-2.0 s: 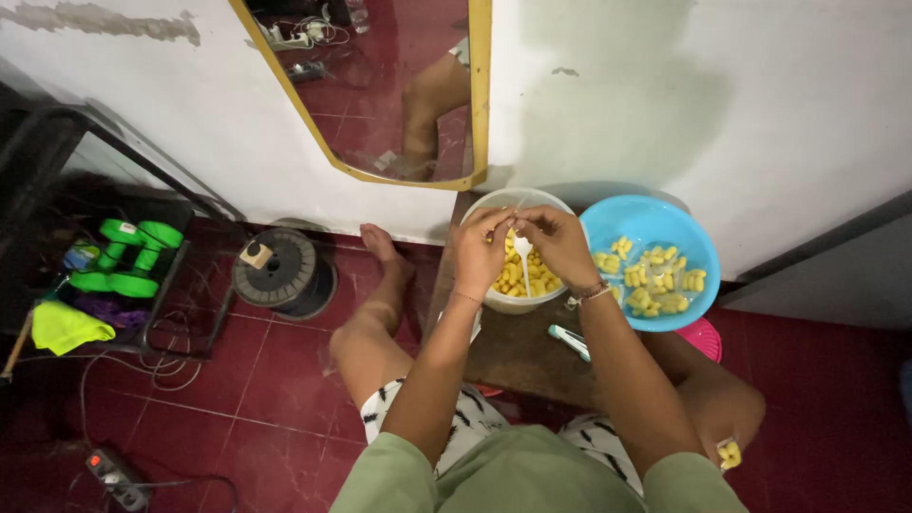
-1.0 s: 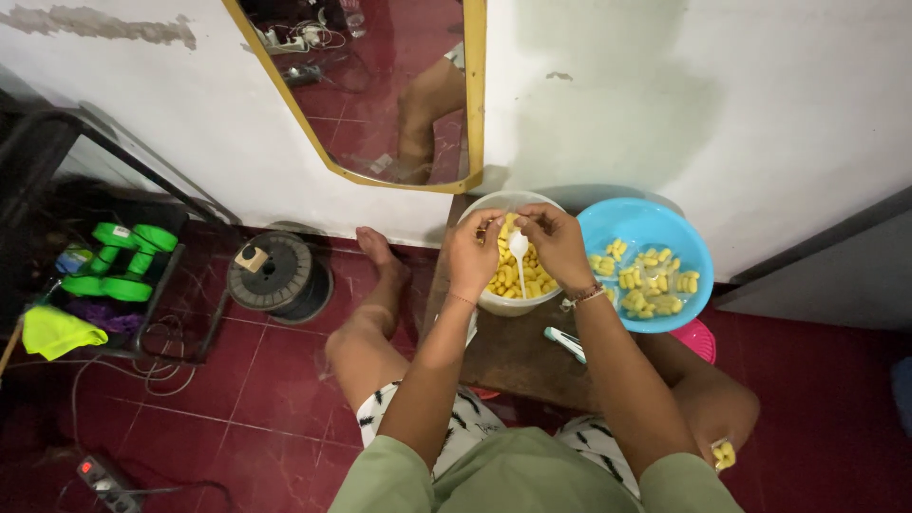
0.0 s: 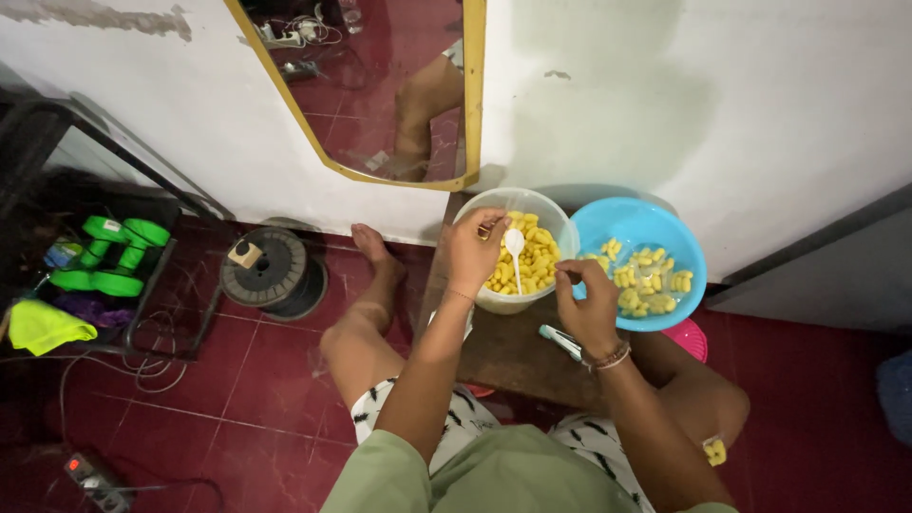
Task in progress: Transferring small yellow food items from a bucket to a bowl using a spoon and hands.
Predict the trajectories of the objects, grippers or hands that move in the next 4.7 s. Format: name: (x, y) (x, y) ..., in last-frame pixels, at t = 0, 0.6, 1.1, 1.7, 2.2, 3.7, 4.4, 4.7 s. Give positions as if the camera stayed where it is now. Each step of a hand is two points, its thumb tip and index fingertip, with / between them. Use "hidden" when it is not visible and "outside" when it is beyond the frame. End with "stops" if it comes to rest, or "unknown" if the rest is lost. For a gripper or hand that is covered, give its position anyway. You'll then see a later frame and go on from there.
small clear plastic bag: (506, 217) (504, 219) (498, 215) (501, 201) (501, 204) (495, 204) (492, 203) (482, 198)
white plastic spoon: (514, 254) (514, 254) (513, 254) (519, 214) (515, 231) (512, 240) stops
left hand: (509, 220)/(506, 213) (507, 219)/(503, 212) (496, 214)/(490, 209) (497, 200)/(495, 195) (499, 203)/(496, 196) (492, 206)/(489, 199) (490, 207)/(486, 201) (480, 201)/(478, 194)
right hand: (561, 271)/(560, 265) (567, 274)/(570, 275) (510, 260)/(525, 255) (527, 240)/(535, 224) (532, 229)/(533, 234) (523, 241)/(517, 239) stops

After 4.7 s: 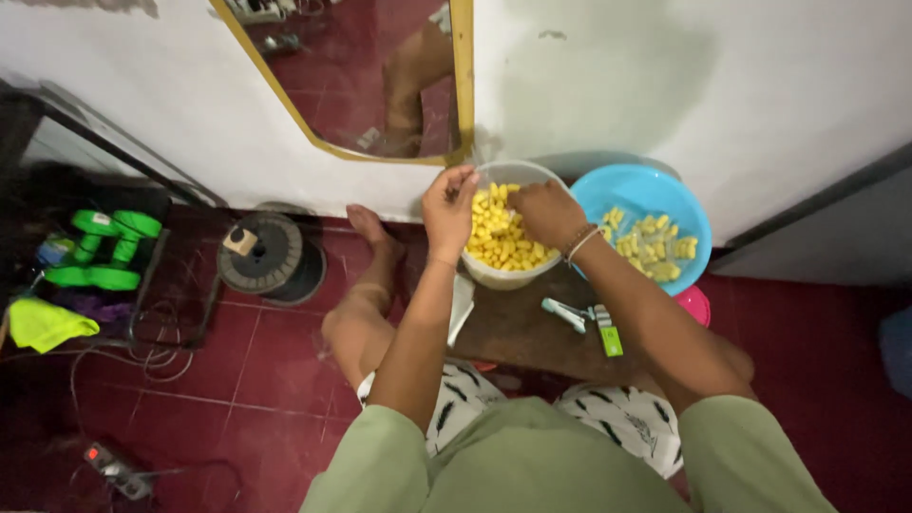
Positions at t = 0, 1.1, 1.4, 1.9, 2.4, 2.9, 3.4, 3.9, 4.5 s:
small clear plastic bag: (476, 172) (475, 172) (475, 171) (493, 181) (505, 189) stops
white plastic spoon: (515, 213) (527, 204) (530, 199) (534, 193) (535, 193) (537, 194) (542, 189) (536, 186) (536, 179)
left hand: (474, 175)/(472, 167) (474, 176)/(470, 164) (477, 177)/(473, 166) (493, 184)/(493, 175) (507, 192)/(502, 183) (501, 191)/(498, 185) (494, 187)/(493, 181) (507, 195)/(504, 185) (501, 189)/(496, 183)
right hand: (524, 215)/(512, 209) (534, 195)/(530, 197) (540, 191)/(536, 195) (547, 190)/(542, 190) (550, 191)/(545, 191) (553, 193)/(548, 192) (559, 186)/(553, 187) (552, 184)/(546, 184) (551, 179)/(547, 175)

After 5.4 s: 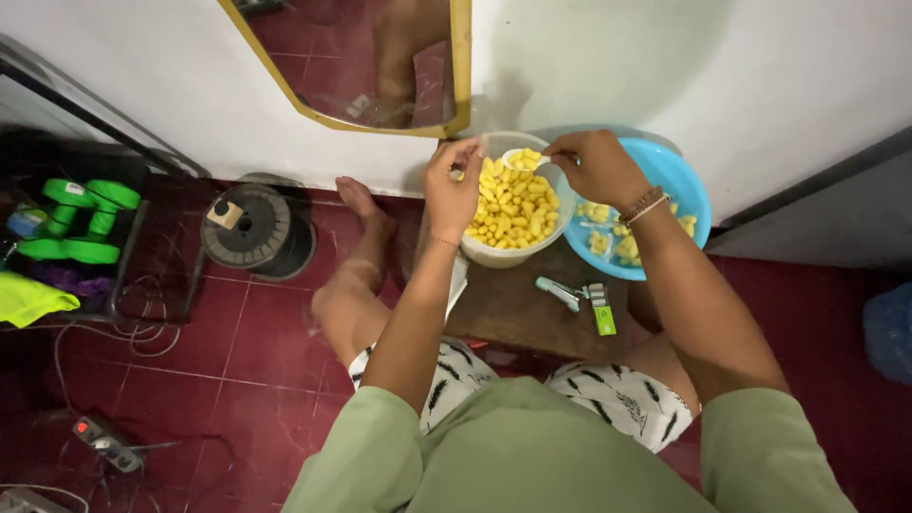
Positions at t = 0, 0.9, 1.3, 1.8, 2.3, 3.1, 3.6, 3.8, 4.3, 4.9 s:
small clear plastic bag: (477, 152) (494, 157) (497, 155) (498, 166) (509, 172) (517, 177) (512, 171) stops
white plastic spoon: (536, 160) (540, 171) (540, 169) (539, 170) (536, 173) (541, 178) (538, 171) (538, 179) (561, 164) (559, 147)
left hand: (479, 151)/(477, 142) (494, 158)/(494, 150) (495, 162)/(496, 152) (500, 161)/(494, 155) (512, 171)/(517, 164) (516, 185)/(521, 179) (507, 174)/(510, 165) (506, 172)/(508, 165) (508, 171)/(505, 160) (510, 171)/(505, 157)
right hand: (555, 160)/(546, 155) (560, 171)/(552, 167) (557, 169)/(550, 165) (557, 170)/(550, 165) (547, 178)/(534, 177) (529, 182)/(524, 181) (537, 179)/(534, 175) (548, 178)/(534, 172) (583, 163)/(584, 155) (592, 145)/(591, 144)

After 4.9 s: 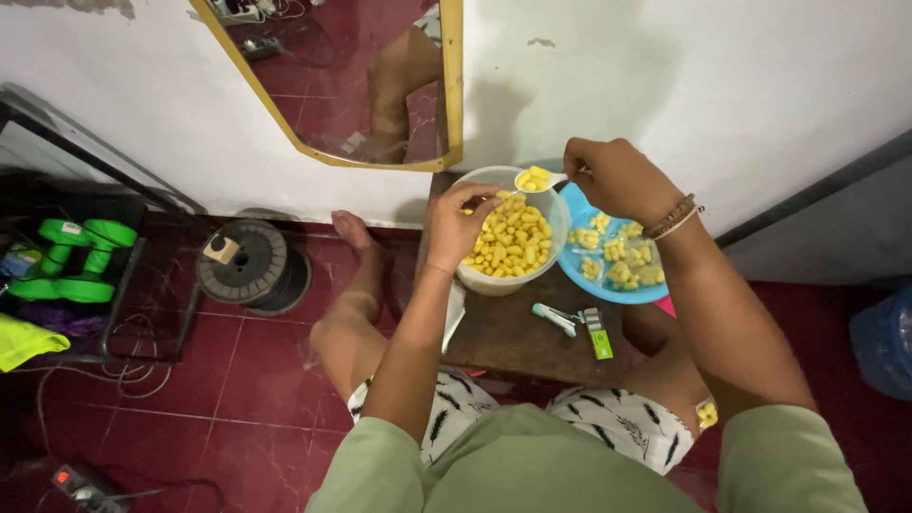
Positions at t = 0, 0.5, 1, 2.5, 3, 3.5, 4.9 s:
small clear plastic bag: (503, 198) (508, 201) (503, 196) (494, 194) (479, 180) (485, 181) (491, 186)
white plastic spoon: (547, 178) (534, 190) (532, 170) (556, 192) (525, 224) (518, 228) (518, 228)
left hand: (502, 200)/(497, 188) (508, 204)/(505, 193) (501, 201)/(499, 191) (496, 197)/(493, 187) (489, 180)/(485, 169) (494, 181)/(489, 170) (486, 184)/(479, 180)
right hand: (577, 175)/(576, 175) (557, 182)/(549, 182) (553, 160)/(540, 158) (567, 191)/(562, 185) (541, 219)/(535, 222) (514, 203)/(519, 183) (507, 181)/(510, 167)

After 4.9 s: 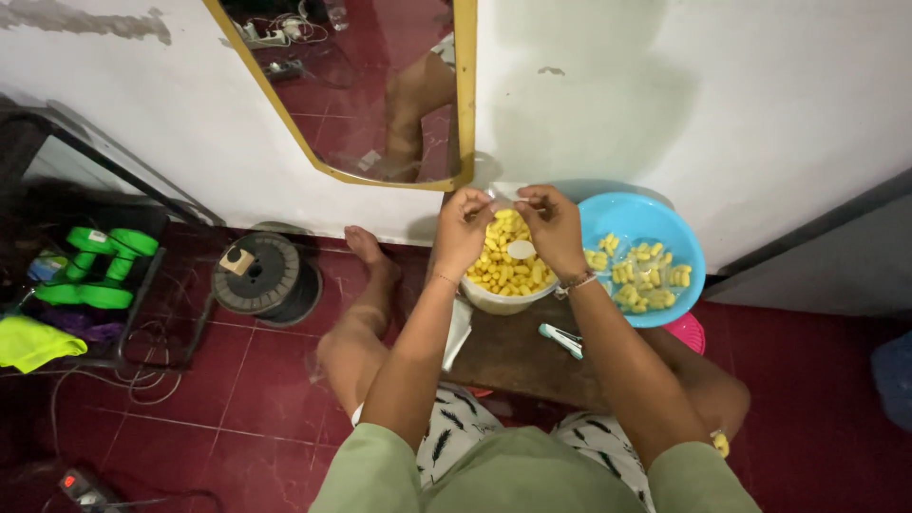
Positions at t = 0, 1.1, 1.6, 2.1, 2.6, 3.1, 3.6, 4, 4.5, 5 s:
left hand: (497, 206)/(490, 201) (491, 209)/(488, 206) (496, 211)/(495, 197) (498, 214)/(496, 198) (493, 215)/(498, 206) (495, 211)/(497, 206) (507, 213)/(503, 206) stops
right hand: (517, 203)/(520, 190) (519, 208)/(520, 204) (516, 210)/(517, 199) (513, 213)/(517, 198) (512, 215)/(511, 207) (515, 210)/(516, 207) (520, 207)/(522, 195) (525, 202)/(527, 191) (528, 198)/(524, 190) (548, 211)/(548, 192)

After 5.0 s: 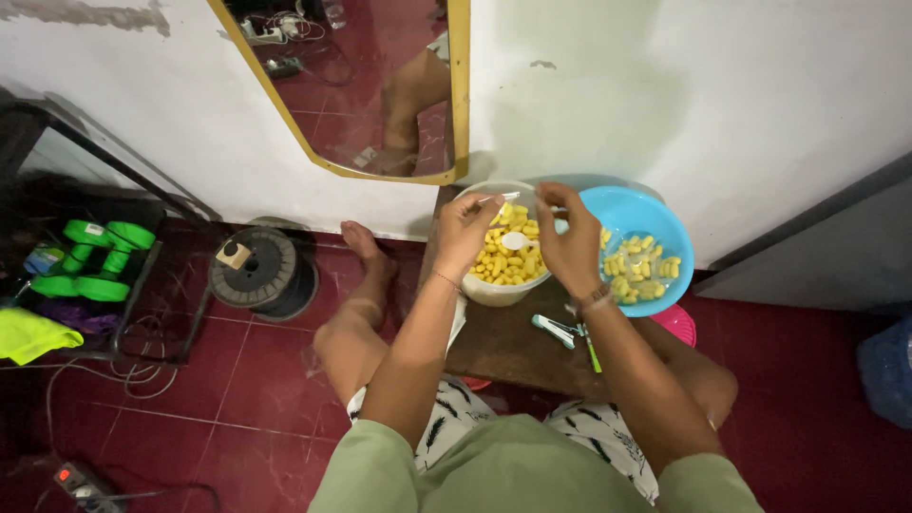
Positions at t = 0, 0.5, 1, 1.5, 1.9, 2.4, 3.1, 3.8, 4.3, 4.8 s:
small clear plastic bag: (503, 205) (501, 215) (500, 212) (496, 218) (500, 213) (499, 216) (502, 218) (500, 220) stops
light blue stapler: (553, 329) (543, 323) (582, 311) (545, 173) (533, 187) (523, 193) stops
left hand: (502, 199)/(501, 200) (499, 210)/(497, 208) (500, 210)/(497, 208) (501, 213)/(498, 216) (501, 215)/(499, 215) (504, 215)/(502, 217) (506, 222)/(506, 212) (504, 221)/(506, 208) (504, 224)/(509, 210) (510, 229)/(514, 213)
right hand: (541, 203)/(541, 184) (537, 337)/(549, 318) (587, 312)/(576, 308) (534, 162)/(528, 175) (548, 165)/(523, 189) (547, 172)/(515, 199) (556, 173)/(525, 204) (555, 173)/(524, 198) (552, 173)/(520, 196) (559, 173)/(522, 201)

